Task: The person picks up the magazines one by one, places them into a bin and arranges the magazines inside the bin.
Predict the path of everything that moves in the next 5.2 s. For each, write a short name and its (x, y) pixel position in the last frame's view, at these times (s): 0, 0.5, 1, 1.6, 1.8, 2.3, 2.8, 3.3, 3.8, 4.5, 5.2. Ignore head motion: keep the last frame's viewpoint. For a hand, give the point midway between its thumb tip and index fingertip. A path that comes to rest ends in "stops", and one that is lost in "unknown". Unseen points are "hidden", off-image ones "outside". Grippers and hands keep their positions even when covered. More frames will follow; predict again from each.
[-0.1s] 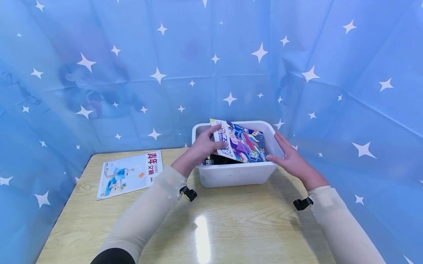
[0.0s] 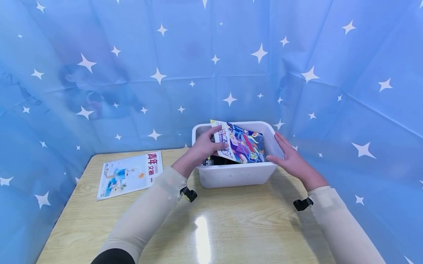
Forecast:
purple illustrated magazine: (239, 143) (236, 147) (230, 154) stops
left hand: (230, 135) (231, 137) (228, 138) (220, 136) (205, 133) (165, 145) (131, 156) (108, 169) (102, 175) (104, 180) (114, 184)

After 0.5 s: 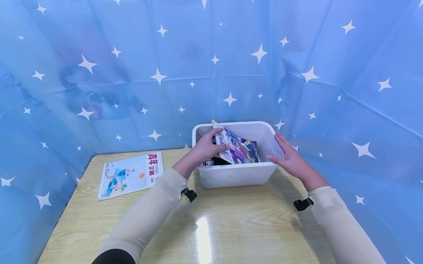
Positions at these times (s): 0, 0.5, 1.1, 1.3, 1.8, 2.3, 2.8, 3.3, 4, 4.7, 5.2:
purple illustrated magazine: (236, 147) (230, 155) stops
left hand: (231, 137) (228, 138) (220, 136) (205, 133) (165, 146) (132, 156) (108, 169) (103, 175) (105, 180) (115, 184) (116, 184)

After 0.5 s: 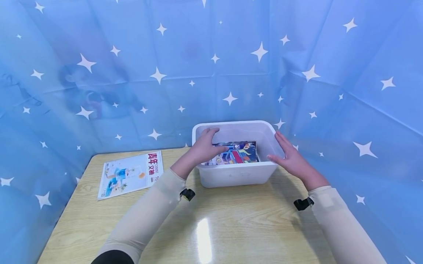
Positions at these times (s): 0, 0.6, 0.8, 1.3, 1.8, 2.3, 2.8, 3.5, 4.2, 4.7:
left hand: (228, 137) (220, 135) (205, 132) (165, 145) (131, 156) (108, 169) (102, 175) (105, 180) (115, 184) (116, 184)

